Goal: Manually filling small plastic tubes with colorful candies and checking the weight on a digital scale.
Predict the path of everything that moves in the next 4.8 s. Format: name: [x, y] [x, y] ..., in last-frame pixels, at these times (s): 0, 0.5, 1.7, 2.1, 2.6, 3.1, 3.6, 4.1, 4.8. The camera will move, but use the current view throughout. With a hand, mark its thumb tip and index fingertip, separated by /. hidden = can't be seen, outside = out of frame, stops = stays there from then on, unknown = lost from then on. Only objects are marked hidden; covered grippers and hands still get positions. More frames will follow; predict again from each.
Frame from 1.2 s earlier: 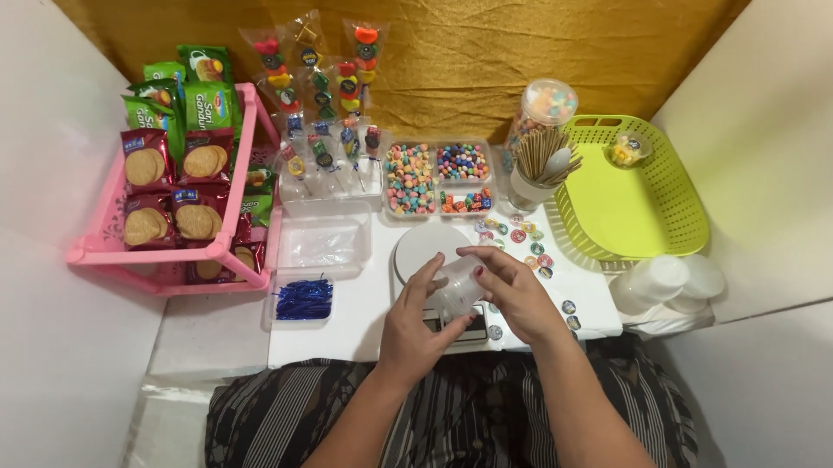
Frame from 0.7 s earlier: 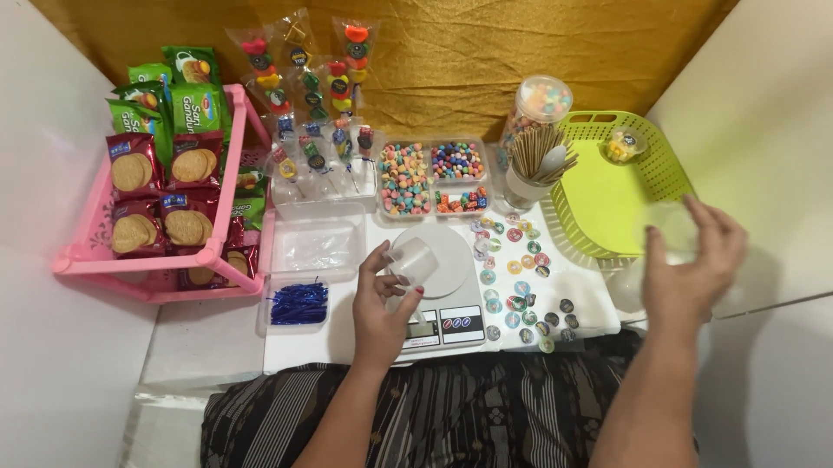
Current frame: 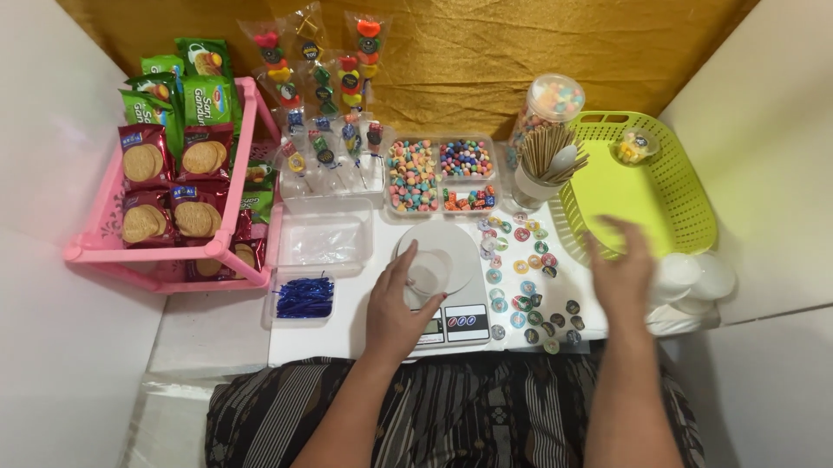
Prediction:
clear plastic cup with hinged lid: [427, 273] [469, 265] [427, 267] [428, 266] stops
small plastic spoon: [562, 160] [562, 160] hidden [589, 151] [523, 226] [459, 189] [454, 190] [444, 180] [435, 192]
left hand: [441, 298]/[412, 245] [475, 317]/[470, 298] [443, 285]/[416, 248] stops
right hand: [585, 235]/[604, 218] [486, 255]/[478, 247] [556, 167]/[555, 169] [629, 148]/[598, 145] [545, 198]/[530, 220] [477, 179]/[471, 188] [470, 177]/[459, 177] [451, 179]/[450, 175] [447, 184]/[442, 187]

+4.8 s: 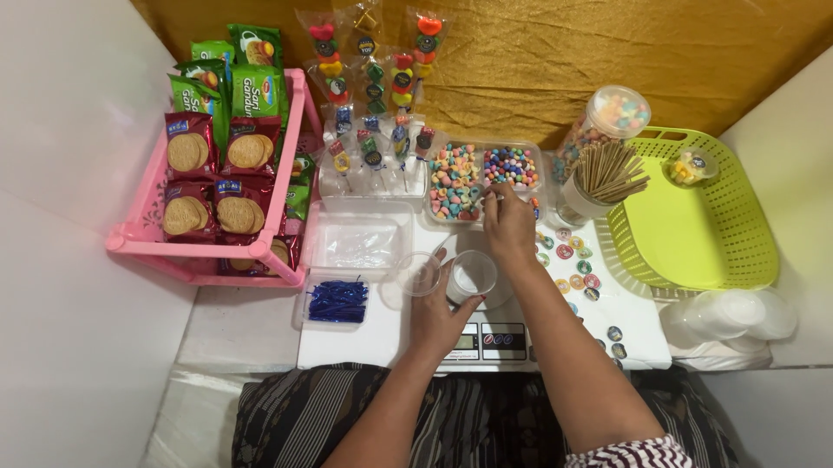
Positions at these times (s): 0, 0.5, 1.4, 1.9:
small plastic spoon: [479, 202] [475, 208] [494, 206] [492, 253]
right hand: [492, 194]/[485, 196] [499, 203]/[486, 197] [528, 213]/[516, 202] [551, 263]/[531, 252]

